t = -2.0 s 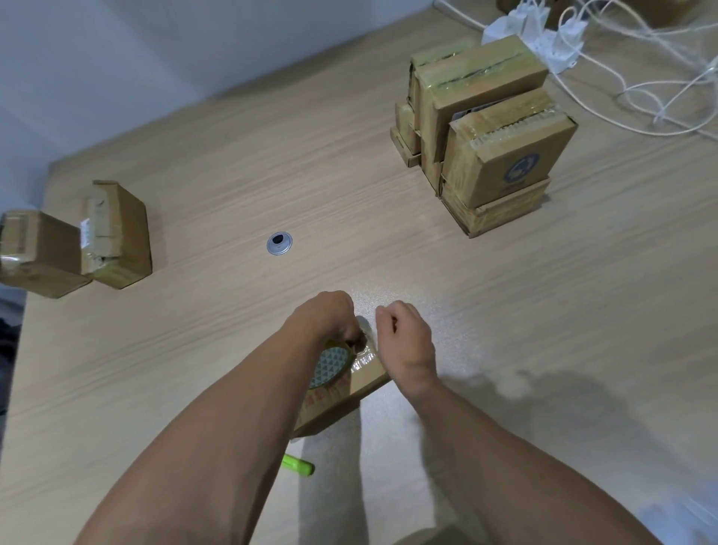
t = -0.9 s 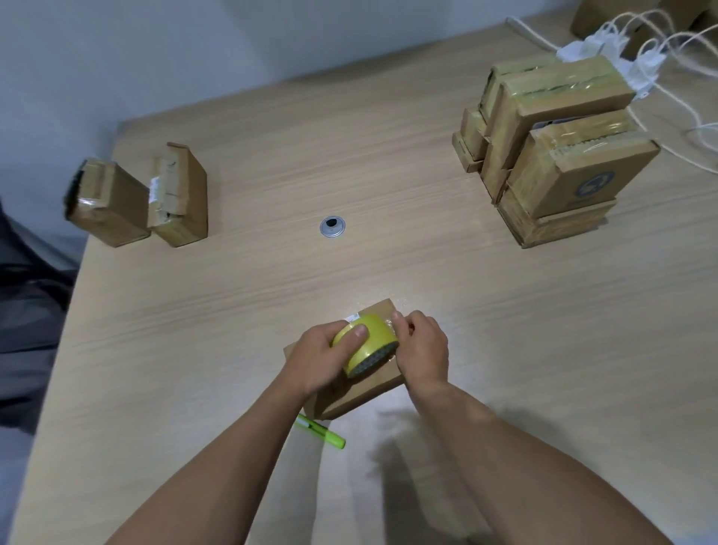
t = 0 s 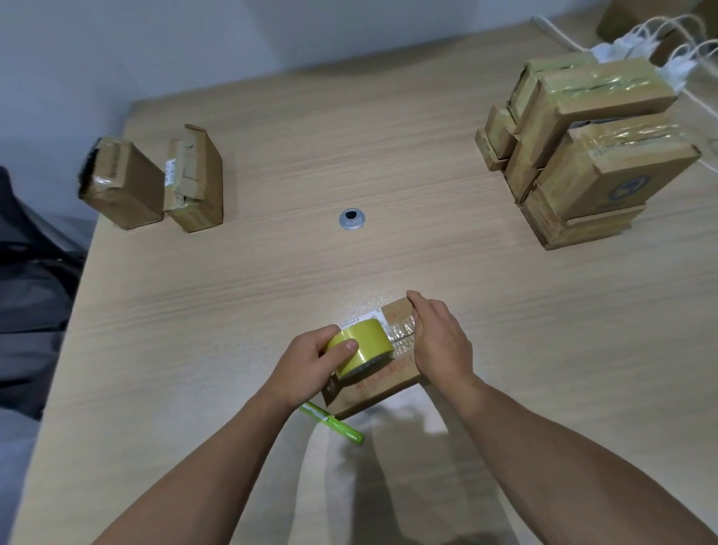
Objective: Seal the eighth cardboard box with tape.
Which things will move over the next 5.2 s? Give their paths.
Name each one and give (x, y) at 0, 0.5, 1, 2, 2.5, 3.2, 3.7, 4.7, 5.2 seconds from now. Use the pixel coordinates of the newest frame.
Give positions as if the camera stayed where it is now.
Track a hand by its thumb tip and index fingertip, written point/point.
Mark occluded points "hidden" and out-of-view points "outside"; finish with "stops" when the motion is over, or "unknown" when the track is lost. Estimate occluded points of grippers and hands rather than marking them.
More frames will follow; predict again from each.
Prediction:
small cardboard box with barcode label: (374, 362) (374, 356) (366, 359) (362, 363) (362, 362) (376, 351) (387, 343) (417, 355) (426, 336)
yellow-green tape roll: (361, 349) (336, 362) (304, 380) (285, 416) (289, 406) (288, 358) (341, 325) (421, 305) (391, 307)
left hand: (355, 341)/(338, 361) (342, 349)/(322, 367) (311, 363)/(284, 384) (318, 380)/(280, 399) (318, 379)/(284, 398) (291, 337)/(283, 350) (337, 305)/(338, 310) (423, 282)/(398, 299) (400, 288)/(383, 304)
right hand: (425, 319)/(411, 290) (428, 325)/(408, 295) (424, 310)/(407, 297) (423, 319)/(403, 299) (407, 312)/(403, 292) (430, 315)/(425, 297) (436, 313)/(434, 300) (425, 285)/(411, 268) (436, 277)/(422, 256)

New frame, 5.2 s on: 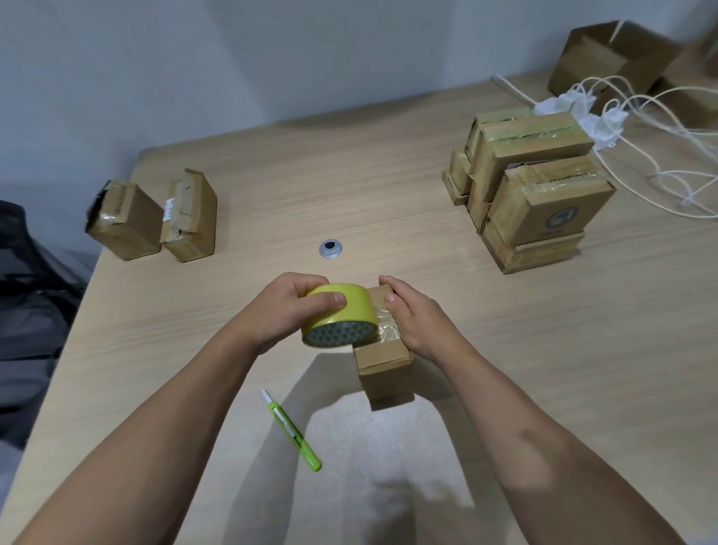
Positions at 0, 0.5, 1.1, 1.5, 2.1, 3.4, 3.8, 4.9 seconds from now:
small cardboard box with barcode label: (384, 348) (380, 343) (367, 344) (379, 349) (367, 376) (356, 386) (353, 388) (345, 383)
yellow-green tape roll: (339, 316) (315, 345) (311, 349) (346, 330) (393, 342) (356, 354) (332, 371) (276, 408)
left hand: (344, 299)/(333, 314) (323, 325)/(312, 342) (312, 331)/(301, 349) (345, 317)/(333, 333) (398, 330)/(386, 341) (355, 335)/(345, 354) (341, 343)/(314, 366) (296, 378)/(263, 401)
right hand: (390, 294)/(380, 278) (392, 296)/(386, 277) (385, 292)/(376, 276) (411, 291)/(406, 278) (407, 327)/(398, 329) (376, 322)/(370, 320) (373, 326)/(371, 323) (373, 326)/(373, 327)

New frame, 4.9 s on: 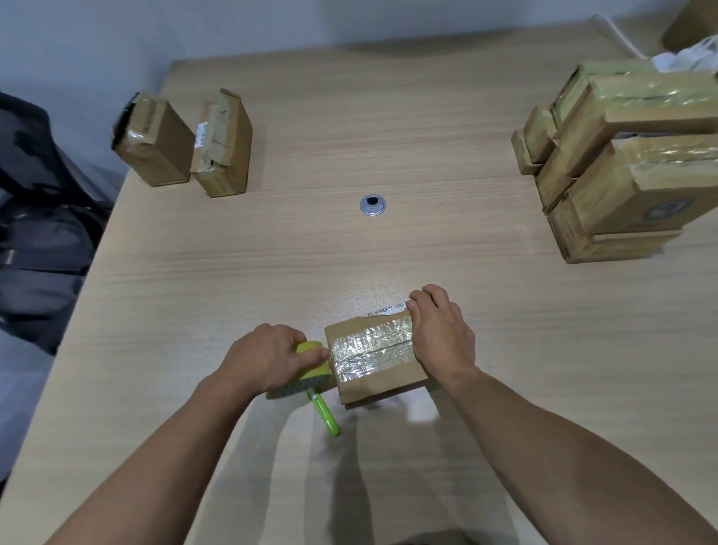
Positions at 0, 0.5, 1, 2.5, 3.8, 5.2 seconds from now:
small cardboard box with barcode label: (376, 355) (375, 356) (392, 344) (403, 342) stops
yellow-green tape roll: (303, 371) (303, 375) (321, 347) (334, 345) (325, 335) (325, 335)
green utility knife: (317, 402) (317, 402) (317, 402) (317, 402) (270, 351) (321, 303)
left hand: (327, 344)/(292, 363) (333, 352)/(302, 369) (328, 330)/(322, 339) (333, 313)/(334, 333) (273, 336)/(266, 342) (318, 294)/(322, 286)
right hand: (415, 301)/(413, 301) (415, 302)/(412, 303) (428, 292)/(430, 301) (441, 292)/(444, 300) stops

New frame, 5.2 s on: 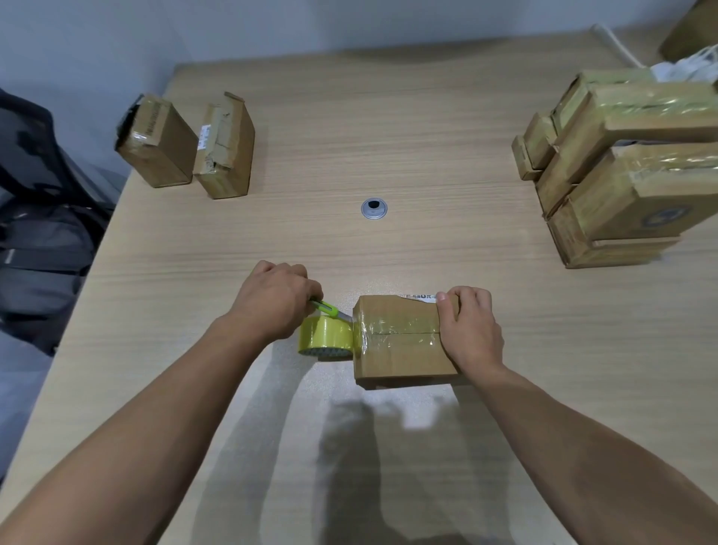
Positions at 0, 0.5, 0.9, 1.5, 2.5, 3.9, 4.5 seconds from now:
small cardboard box with barcode label: (405, 340) (406, 341) (405, 341) (405, 342) (399, 341) (422, 336) (422, 336)
yellow-green tape roll: (325, 336) (325, 336) (325, 336) (326, 341) (308, 372) (306, 382) (233, 385)
green utility knife: (322, 306) (284, 345) (281, 390) stops
left hand: (320, 296)/(323, 289) (277, 356)/(272, 354) (291, 371)/(270, 368) (338, 331)/(353, 323) (313, 335)/(317, 338) (297, 376)/(308, 370) (221, 407)/(228, 416)
right hand: (446, 295)/(447, 301) (446, 294)/(448, 301) (445, 294)/(447, 301) (446, 294)/(446, 301) (431, 297)/(437, 287) (312, 342)/(311, 347) (243, 307)/(240, 314)

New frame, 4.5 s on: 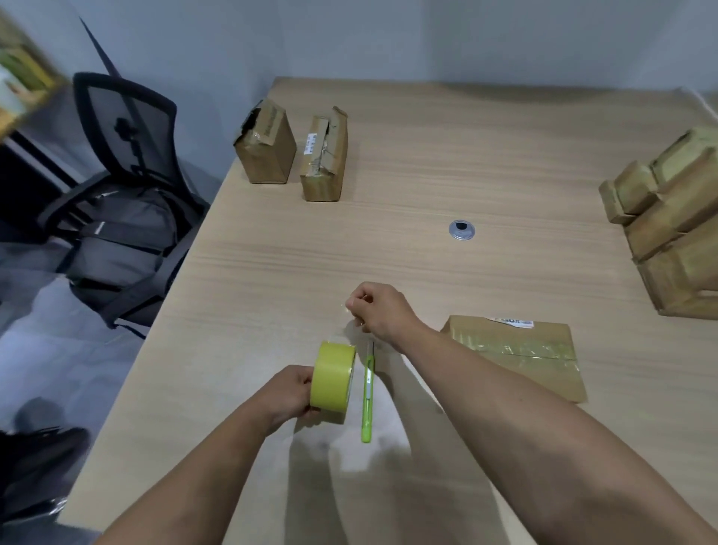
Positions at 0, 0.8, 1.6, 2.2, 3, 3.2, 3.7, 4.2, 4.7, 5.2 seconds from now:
small cardboard box with barcode label: (516, 356) (516, 356) (516, 356) (516, 356) (486, 361) (492, 358) (489, 355) stops
yellow-green tape roll: (333, 376) (319, 372) (315, 371) stops
left hand: (317, 397)/(330, 406) (296, 394)/(299, 401) (296, 380)/(289, 388) (301, 312)/(307, 321) (464, 336)/(436, 319) (477, 335)/(465, 339) (501, 342)/(471, 336) (467, 345)/(443, 319) (461, 332)/(448, 323) (458, 331)/(444, 321)
right hand: (350, 303)/(350, 309) (328, 321)/(332, 305) (338, 312)/(341, 316) (352, 307)/(350, 315) (542, 327)/(530, 322) (553, 337)/(569, 315) (521, 336)/(566, 312) (526, 343)/(558, 316) (546, 341)/(567, 315) (535, 338)/(571, 317)

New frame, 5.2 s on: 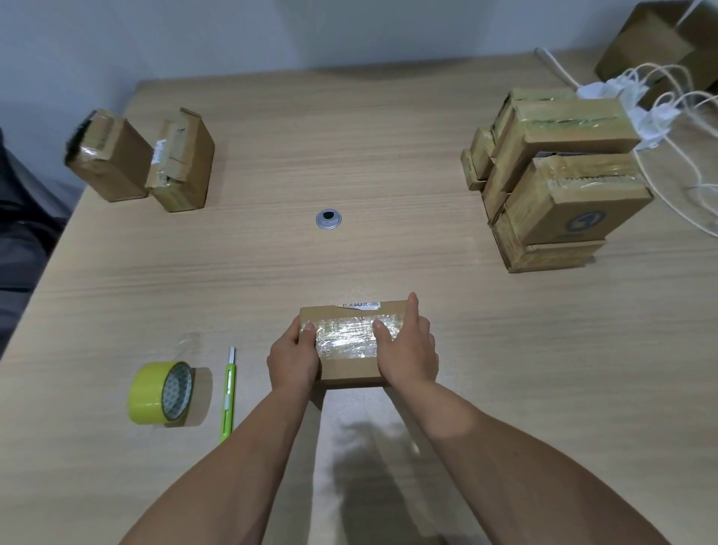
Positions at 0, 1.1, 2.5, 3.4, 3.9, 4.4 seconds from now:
left hand: (306, 325)/(300, 316) (312, 341)/(298, 317) (326, 325)/(306, 324) (347, 344)/(316, 321) (313, 348)/(314, 322) (305, 354)/(309, 334)
right hand: (380, 318)/(416, 291) (390, 329)/(417, 296) (381, 320)/(417, 304) (364, 345)/(426, 305) (399, 337)/(423, 308) (414, 335)/(418, 313)

